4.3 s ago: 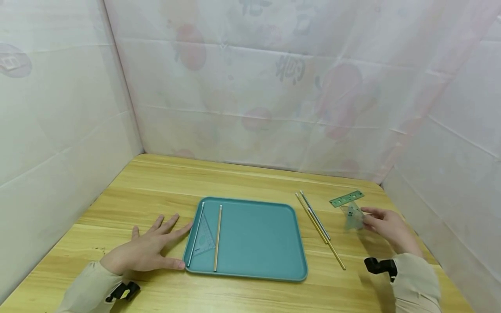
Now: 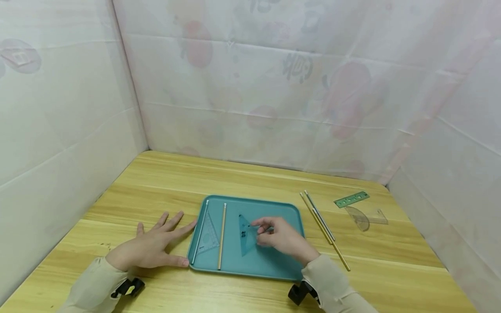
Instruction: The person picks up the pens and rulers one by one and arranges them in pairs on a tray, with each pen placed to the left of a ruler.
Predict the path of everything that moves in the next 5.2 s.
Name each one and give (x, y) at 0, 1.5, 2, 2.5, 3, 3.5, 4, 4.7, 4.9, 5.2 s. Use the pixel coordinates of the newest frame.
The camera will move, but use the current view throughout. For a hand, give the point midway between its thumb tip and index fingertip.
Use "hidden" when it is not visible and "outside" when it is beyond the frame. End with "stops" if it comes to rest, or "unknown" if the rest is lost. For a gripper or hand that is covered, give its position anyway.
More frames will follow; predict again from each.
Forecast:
green transparent triangle ruler: (247, 235) (231, 243) stops
right hand: (260, 234) (244, 243) (242, 243) (242, 243) (244, 242) (251, 239) (260, 236) (277, 225) (284, 222) (298, 220)

